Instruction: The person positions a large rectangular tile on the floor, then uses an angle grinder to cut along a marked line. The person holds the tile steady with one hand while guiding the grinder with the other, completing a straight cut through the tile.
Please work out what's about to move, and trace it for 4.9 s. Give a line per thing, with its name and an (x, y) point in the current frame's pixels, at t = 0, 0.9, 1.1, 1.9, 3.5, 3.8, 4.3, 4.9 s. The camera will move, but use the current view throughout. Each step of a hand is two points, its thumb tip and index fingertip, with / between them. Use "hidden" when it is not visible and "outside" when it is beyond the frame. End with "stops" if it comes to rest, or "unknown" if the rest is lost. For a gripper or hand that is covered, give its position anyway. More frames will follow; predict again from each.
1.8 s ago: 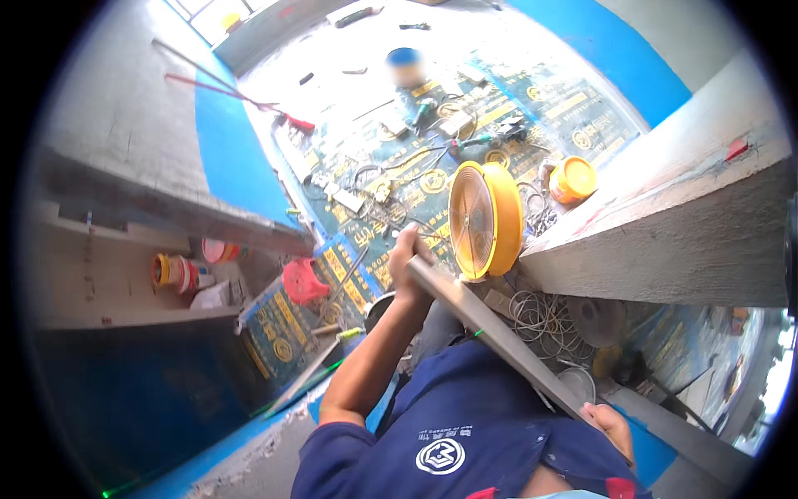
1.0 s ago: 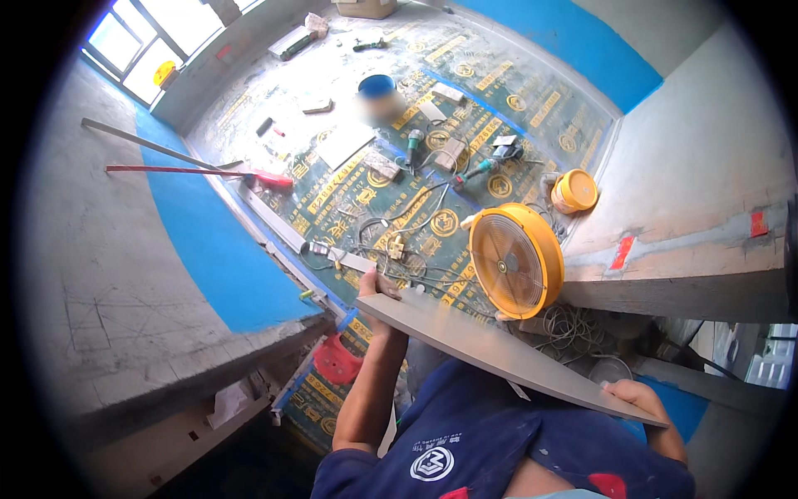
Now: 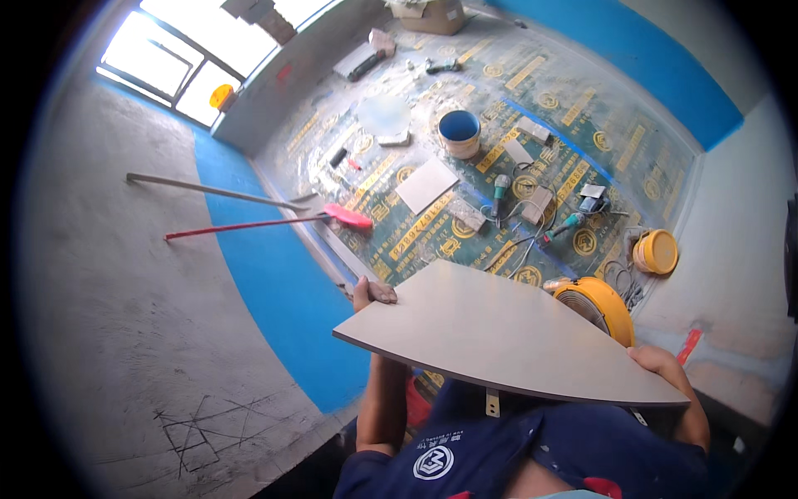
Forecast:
large gray rectangular tile: (493, 334) (420, 228) (390, 211) (377, 182) (383, 223) (377, 222) (376, 198) (428, 176)
left hand: (360, 280)/(375, 299) (330, 175)/(334, 188) (320, 161)/(322, 172) (300, 153)/(304, 156) (345, 383)/(355, 371) (363, 376)/(370, 358) (426, 325)/(425, 307) (429, 312)/(432, 305)
right hand: (627, 350)/(629, 364) (581, 275)/(589, 299) (545, 272)/(553, 300) (510, 222)/(514, 245) (376, 146)/(379, 151) (361, 109)/(373, 125) (353, 25)/(358, 38) (413, 51)/(444, 62)

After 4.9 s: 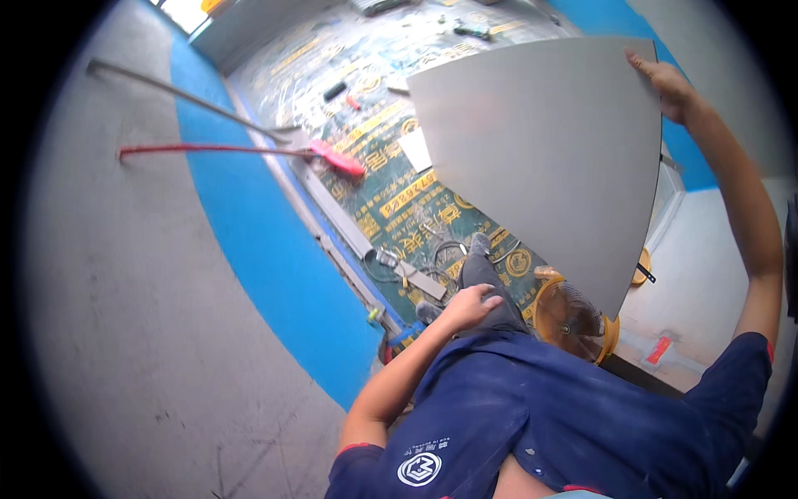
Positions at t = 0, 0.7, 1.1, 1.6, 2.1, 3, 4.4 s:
large gray rectangular tile: (555, 156) (536, 134) (517, 145) (480, 147) (484, 172) (510, 140) (484, 104)
left hand: (502, 298)/(493, 289) (441, 96)/(435, 112) (393, 107)/(387, 109) (391, 121)/(384, 121) (391, 113)/(387, 117) (428, 21)/(423, 23) (411, 11)/(404, 12)
right hand: (628, 49)/(621, 65) (717, 235)/(705, 226) (719, 286)/(707, 279) (748, 356)/(736, 348) (682, 435)/(676, 431) (568, 431)/(562, 425) (550, 258)/(543, 252)

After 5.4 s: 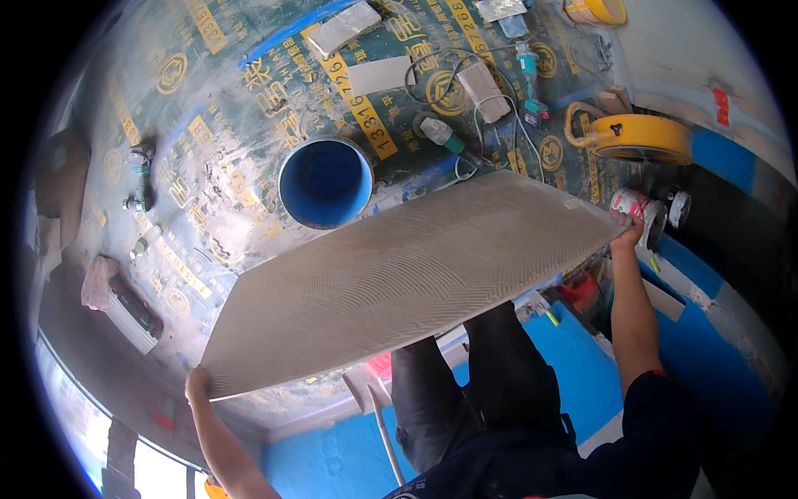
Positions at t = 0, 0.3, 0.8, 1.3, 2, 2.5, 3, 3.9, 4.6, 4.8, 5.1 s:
large gray rectangular tile: (405, 274) (407, 284) (408, 270) (382, 257) (440, 188) (429, 183) (356, 187) (424, 200) (367, 206) (352, 214) (325, 228)
left hand: (202, 370)/(204, 371) (198, 376)/(198, 376) (196, 374)/(197, 375) (201, 342)/(195, 340) (298, 235)/(298, 233) (494, 160)/(468, 142) (496, 137)/(469, 111) (504, 167)/(488, 161) (508, 147)/(488, 140) (506, 138)/(487, 141) (499, 135)/(494, 145)
right hand: (633, 214)/(632, 226) (625, 227)/(624, 240) (626, 204)/(626, 216) (625, 161)/(619, 163) (582, 123)/(580, 126) (583, 105)/(575, 113) (583, 83)/(580, 87) (581, 153)/(580, 141) (631, 50)/(627, 44) (653, 22)/(649, 19) outside

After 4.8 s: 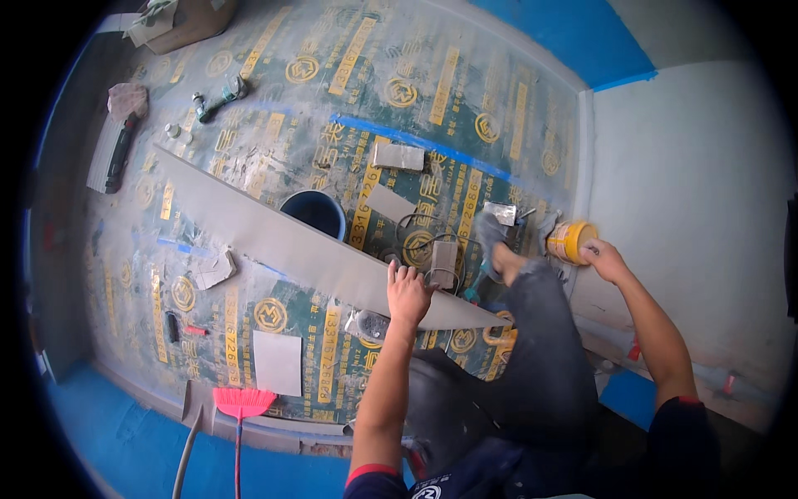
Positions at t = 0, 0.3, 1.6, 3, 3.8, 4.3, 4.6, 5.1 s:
large gray rectangular tile: (318, 259) (299, 263) (273, 331) (307, 260) (312, 258) (324, 280) (320, 275) (310, 287)
gray brick: (399, 157) (399, 157) (401, 153) (328, 221) stops
left hand: (433, 284)/(421, 280) (429, 279)/(423, 284) (439, 331)/(438, 314) (440, 281)/(436, 277) (441, 274)/(430, 267) (434, 282)/(422, 277) (429, 282)/(416, 278) (371, 265)/(355, 271)
right hand: (579, 252)/(581, 250) (504, 207)/(509, 201) (418, 169)/(409, 138) (420, 252)/(426, 256) (450, 212)/(450, 216) (533, 226)/(536, 235) (531, 234)/(525, 242) (515, 227)/(514, 230)

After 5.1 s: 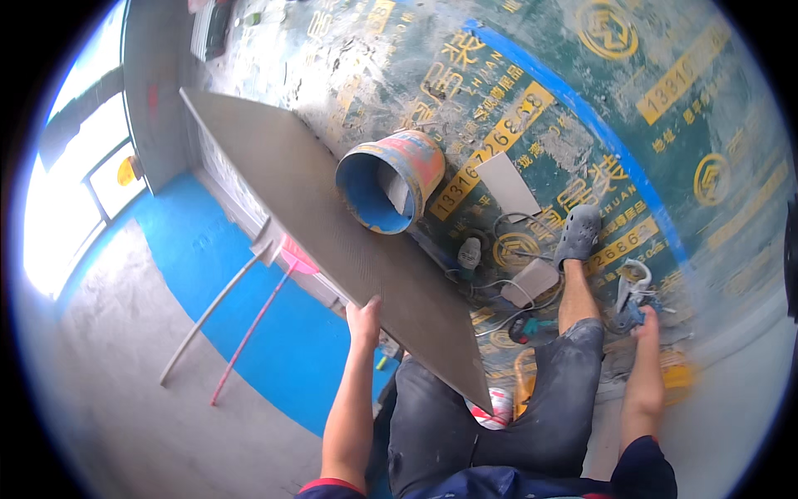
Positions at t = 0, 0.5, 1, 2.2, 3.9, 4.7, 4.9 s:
large gray rectangular tile: (349, 249) (365, 235) (371, 203) (424, 236) stops
blue handheld tile-cutting saw: (633, 297) (673, 246) (671, 246) (577, 21) (688, 124) (576, 178) (626, 214)
yellow drum fan: (515, 407) (515, 407) (515, 407) (515, 407) (551, 407) (555, 410) (547, 412)
left hand: (377, 300)/(365, 289) (389, 300)/(385, 279) (400, 294)/(380, 279) (504, 369)/(467, 352) (569, 432)/(569, 429) (560, 432)/(561, 425) (558, 432)/(559, 425)
right hand: (645, 305)/(642, 304) (690, 270)/(692, 265) (708, 264)/(709, 259) outside (694, 194)/(703, 218) (543, 360)/(548, 369) (578, 397)/(584, 401)

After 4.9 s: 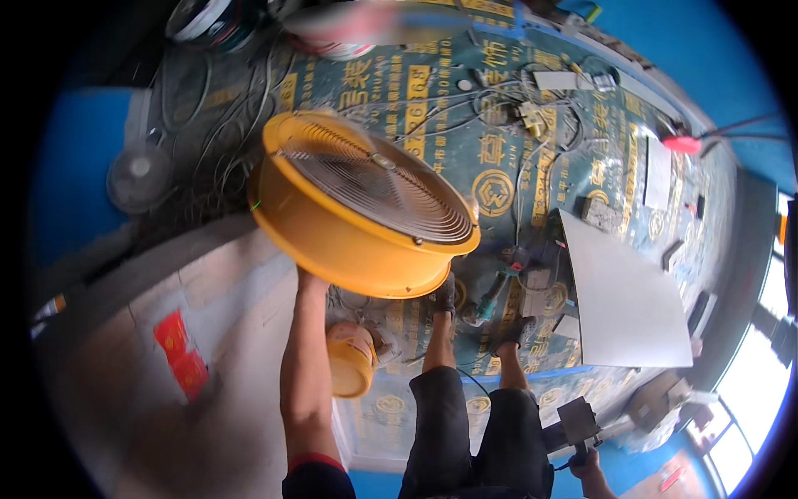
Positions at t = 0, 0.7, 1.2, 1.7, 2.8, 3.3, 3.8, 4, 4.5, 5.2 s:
blue handheld tile-cutting saw: (575, 429) (554, 454) (539, 447) (508, 450) (570, 442) (640, 412) (673, 391) (679, 391) (686, 386) (689, 384)
yellow drum fan: (365, 206) (353, 190) (346, 191) (419, 189) stops
left hand: (323, 234)/(321, 219) (269, 196)/(279, 194) (246, 208)/(259, 210) (410, 339)/(406, 332) (620, 381)/(619, 377) (637, 366)/(646, 348) (638, 357)/(647, 335) stops
right hand: (588, 447)/(584, 446) (573, 473)/(566, 471) (555, 467)/(548, 468) (516, 467)/(512, 466) (571, 453)/(568, 450) (640, 426)/(639, 422) (670, 400)/(670, 399) (676, 396)/(676, 396) (682, 392)/(683, 391) (686, 390)/(686, 387)

